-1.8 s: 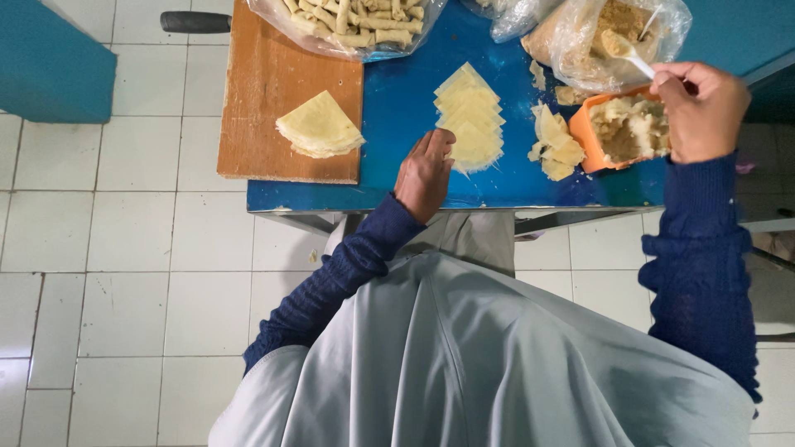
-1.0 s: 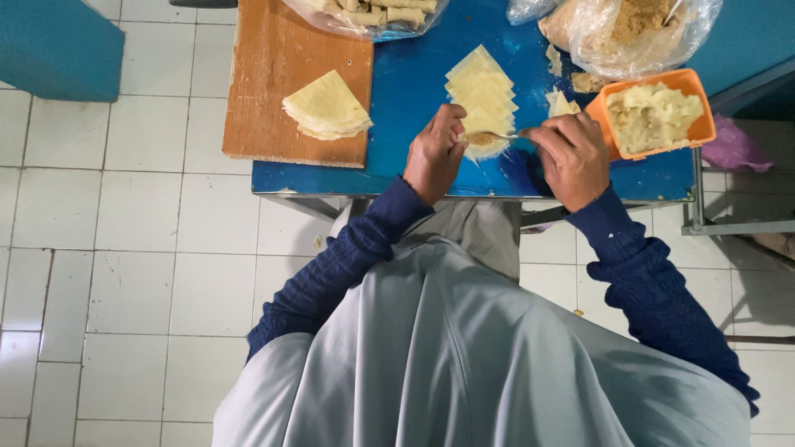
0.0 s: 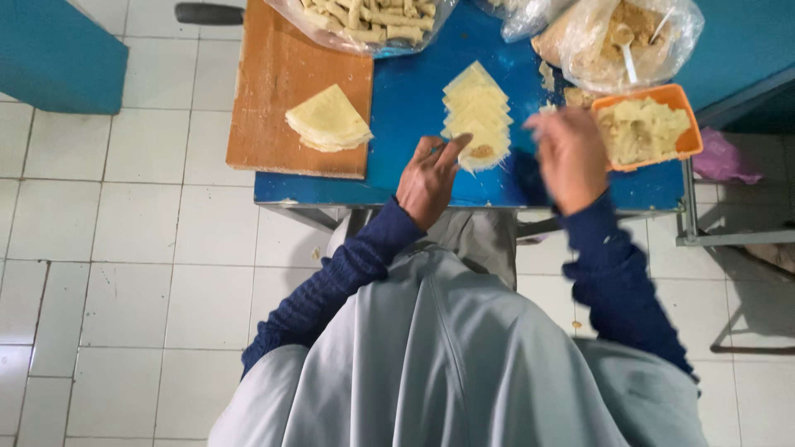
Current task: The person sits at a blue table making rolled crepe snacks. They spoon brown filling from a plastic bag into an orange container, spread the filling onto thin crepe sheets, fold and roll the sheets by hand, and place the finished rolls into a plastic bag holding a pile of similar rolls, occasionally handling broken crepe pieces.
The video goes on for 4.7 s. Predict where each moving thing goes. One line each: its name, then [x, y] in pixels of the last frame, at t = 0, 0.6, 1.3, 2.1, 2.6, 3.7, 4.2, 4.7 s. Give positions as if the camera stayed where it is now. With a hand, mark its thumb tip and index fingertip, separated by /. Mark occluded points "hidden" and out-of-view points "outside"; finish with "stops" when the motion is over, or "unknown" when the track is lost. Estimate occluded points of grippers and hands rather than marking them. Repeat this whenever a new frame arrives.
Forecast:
left hand: [457, 168]/[470, 135] [452, 176]/[468, 135] [455, 155]/[456, 113] [475, 157]/[476, 147] [473, 140]/[472, 141] [476, 150]/[473, 144] [473, 153]/[476, 140] [473, 148]/[473, 137]
right hand: [553, 128]/[542, 120] [508, 151]/[512, 146] [505, 154]/[499, 142] [497, 141]/[501, 139] [491, 148]/[487, 140] [484, 152]/[488, 143] [483, 147]/[488, 139] [490, 146]/[483, 133]

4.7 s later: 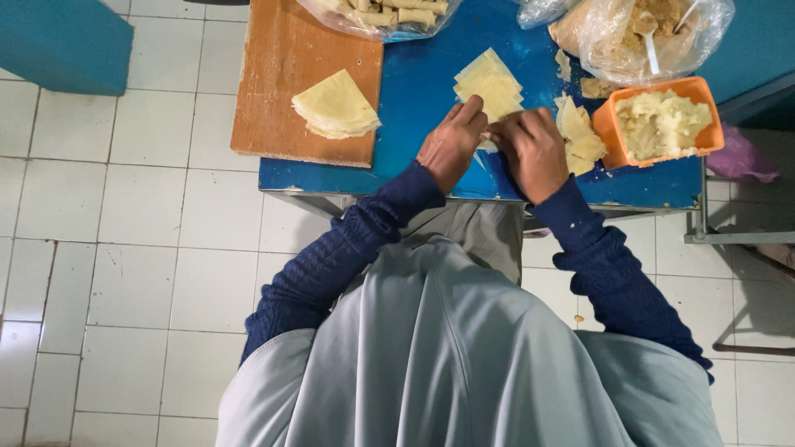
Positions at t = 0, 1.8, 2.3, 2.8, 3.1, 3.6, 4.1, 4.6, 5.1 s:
thin crepe sheet for a filled roll: [488, 138] hidden hidden hidden [475, 106] [490, 128] [499, 148] [502, 152] [509, 158]
left hand: [483, 139]/[483, 127] [485, 176]/[488, 150] [485, 176]/[487, 148] [475, 158]/[481, 140] [462, 113]/[459, 94] [487, 141]/[490, 118] [493, 155]/[491, 138] [496, 156]/[492, 142] [502, 164]/[505, 146]

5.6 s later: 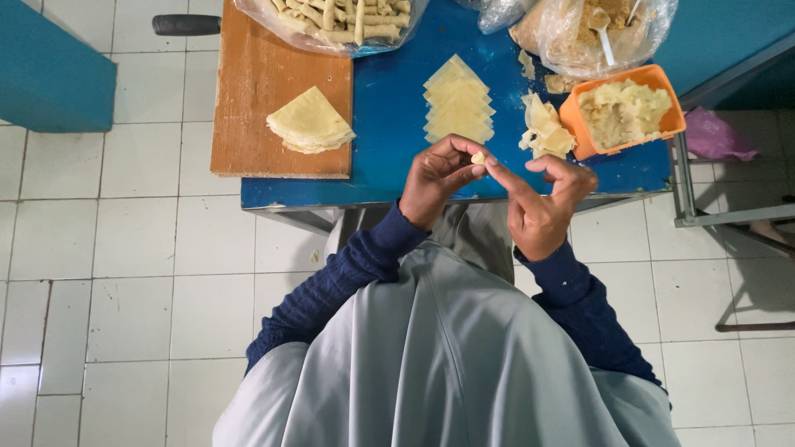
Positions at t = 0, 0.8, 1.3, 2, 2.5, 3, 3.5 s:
thin crepe sheet for a filled roll: [479, 159] [490, 167] [497, 173] [490, 171] [484, 165] hidden hidden
left hand: [481, 169]/[482, 154] [485, 173]/[489, 155] [487, 181]/[492, 165] [487, 181]/[488, 164] [477, 170]/[475, 154] [392, 54]/[365, 22] [437, 142]/[426, 130]
right hand: [519, 178]/[492, 162] [506, 180]/[508, 172] [492, 177]/[513, 156] [502, 187]/[507, 172] [501, 181]/[509, 169] [608, 83]/[616, 65] [646, 56]/[637, 50]

